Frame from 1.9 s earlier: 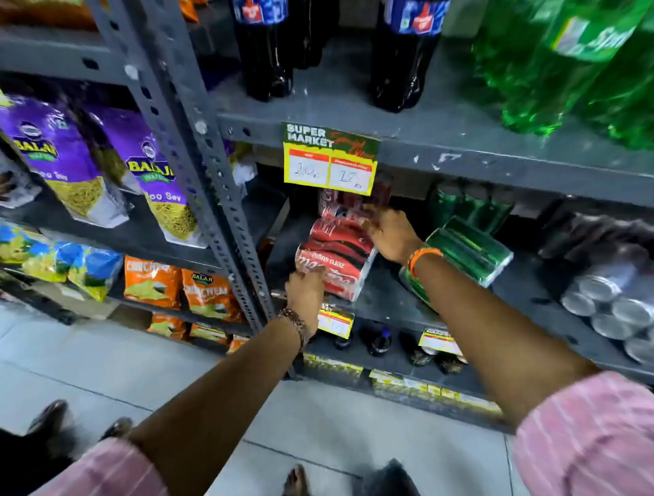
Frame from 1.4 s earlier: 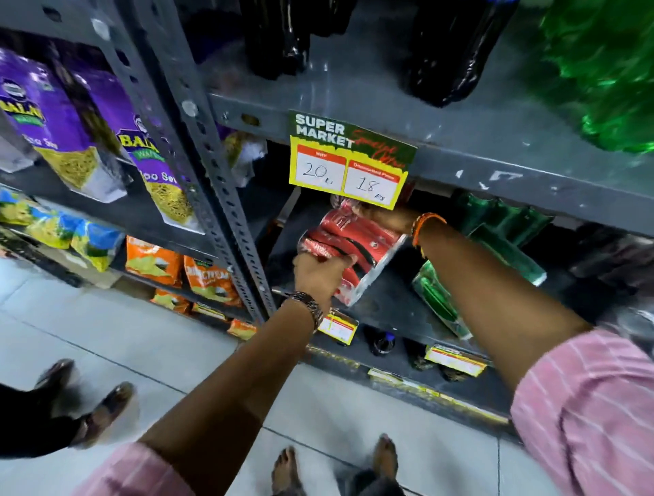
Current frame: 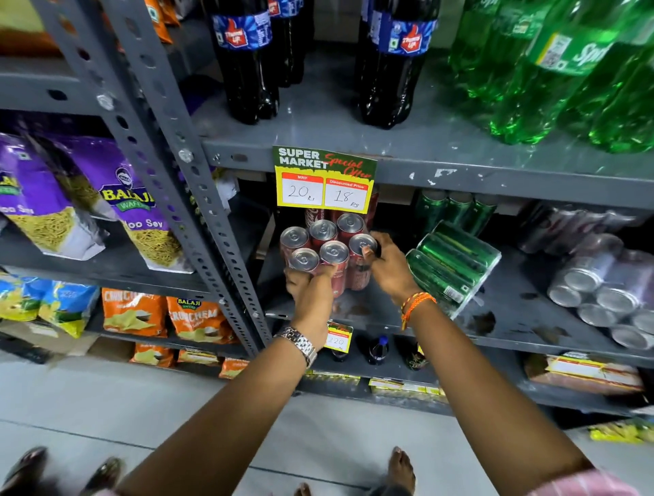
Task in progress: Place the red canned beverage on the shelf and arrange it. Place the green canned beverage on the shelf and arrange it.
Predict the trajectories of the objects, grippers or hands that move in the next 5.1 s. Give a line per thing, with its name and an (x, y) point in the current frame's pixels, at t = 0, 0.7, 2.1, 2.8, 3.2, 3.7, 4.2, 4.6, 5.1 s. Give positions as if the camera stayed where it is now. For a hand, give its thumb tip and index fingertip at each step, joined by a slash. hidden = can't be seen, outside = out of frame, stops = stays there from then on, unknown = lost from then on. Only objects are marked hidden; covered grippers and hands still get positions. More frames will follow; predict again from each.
six-pack of red Coca-Cola cans: (327, 252) (337, 261) (331, 254) (329, 260) stops
six-pack of green Sprite cans: (452, 266) (452, 266) (452, 266) (452, 266) (448, 275) (450, 271) (479, 257) (478, 271) (485, 273)
left hand: (334, 263)/(309, 269) (321, 257)/(307, 251) (336, 278)/(296, 276) (293, 253)/(284, 249) (408, 269)/(402, 258) (445, 262)/(428, 269) (464, 260)/(445, 248) (461, 298)/(442, 274) (459, 237)/(457, 229)
right hand: (364, 251)/(365, 240) (381, 251)/(376, 244) (367, 237)/(363, 233) (373, 261)/(377, 259) (479, 234)/(478, 233) (455, 240)/(456, 240) (504, 252)/(504, 252) (503, 295)/(518, 275) (530, 279)/(545, 272)

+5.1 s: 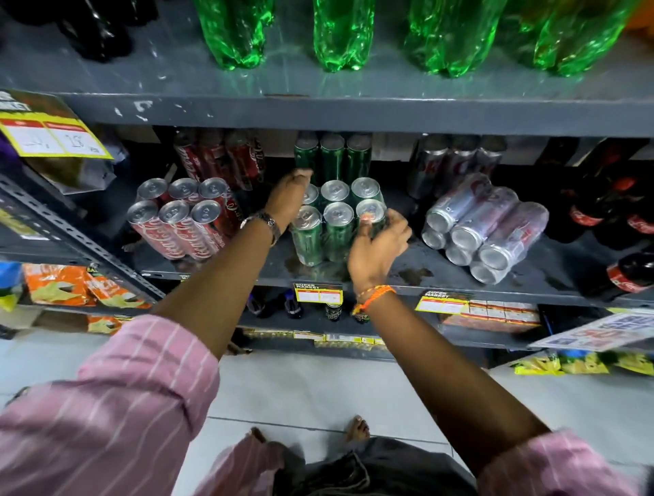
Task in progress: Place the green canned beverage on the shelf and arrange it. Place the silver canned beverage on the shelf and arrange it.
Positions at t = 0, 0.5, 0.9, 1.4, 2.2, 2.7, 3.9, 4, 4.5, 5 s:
six-pack of green Sprite cans: (337, 219) (335, 218) (334, 217) (334, 215) (322, 217) (316, 217) stops
six-pack of silver Diet Coke cans: (484, 227) (484, 227) (484, 227) (484, 227) (484, 227) (484, 225) (457, 221) (457, 224) (459, 224) (463, 226)
left hand: (304, 184)/(312, 176) (292, 216)/(305, 209) (318, 172)/(320, 169) (302, 183)/(306, 183) (284, 222)/(276, 210) (441, 203)/(431, 187) (434, 252)/(420, 225) (435, 257)/(419, 229) (446, 182)/(445, 185) (450, 212)/(453, 210)
right hand: (368, 221)/(387, 213) (367, 198)/(372, 187) (355, 220)/(372, 219) (358, 224)/(368, 214) (364, 194)/(359, 189) (531, 218)/(552, 228) (488, 250)/(513, 231) (486, 256)/(512, 235) (510, 220)/(527, 224) (508, 197)/(505, 188)

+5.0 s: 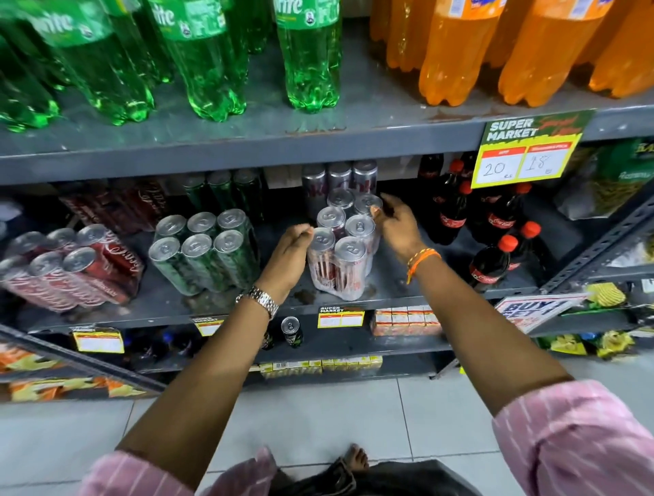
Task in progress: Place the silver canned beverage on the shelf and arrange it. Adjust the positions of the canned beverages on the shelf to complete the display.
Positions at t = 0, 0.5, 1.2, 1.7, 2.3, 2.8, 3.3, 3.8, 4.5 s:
left hand: (311, 232)/(318, 229) (347, 196)/(350, 193) (307, 239)/(311, 226) (325, 271)/(311, 251) (335, 279)/(318, 260) (334, 279)/(318, 260) (255, 284)/(248, 260) (189, 289)/(175, 265) (186, 295)/(173, 277)
right hand: (372, 211)/(374, 203) (344, 252)/(362, 240) (391, 214)/(385, 211) (364, 267)/(383, 248) (374, 273)/(389, 251) (372, 270)/(387, 250) (370, 259)/(392, 236) (221, 268)/(248, 250) (221, 283)/(241, 269)

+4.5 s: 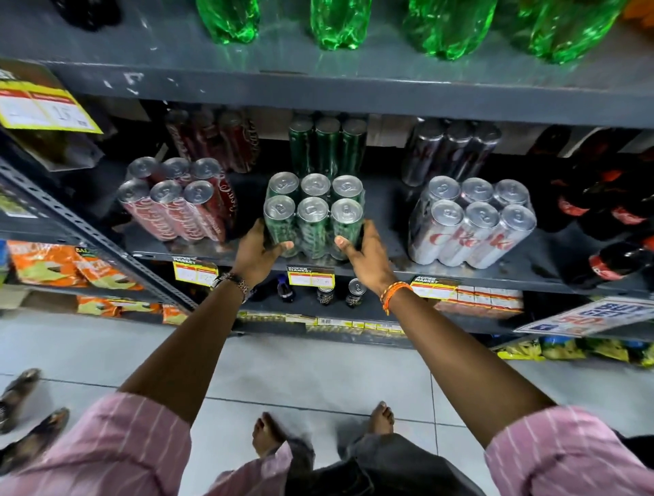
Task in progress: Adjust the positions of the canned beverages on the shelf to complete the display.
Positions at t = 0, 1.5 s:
six-pack of green Sprite cans: (314, 215) (299, 216)
left hand: (292, 244)/(277, 223) (146, 226)/(146, 217)
right hand: (335, 237)/(350, 226) (202, 226)/(217, 218)

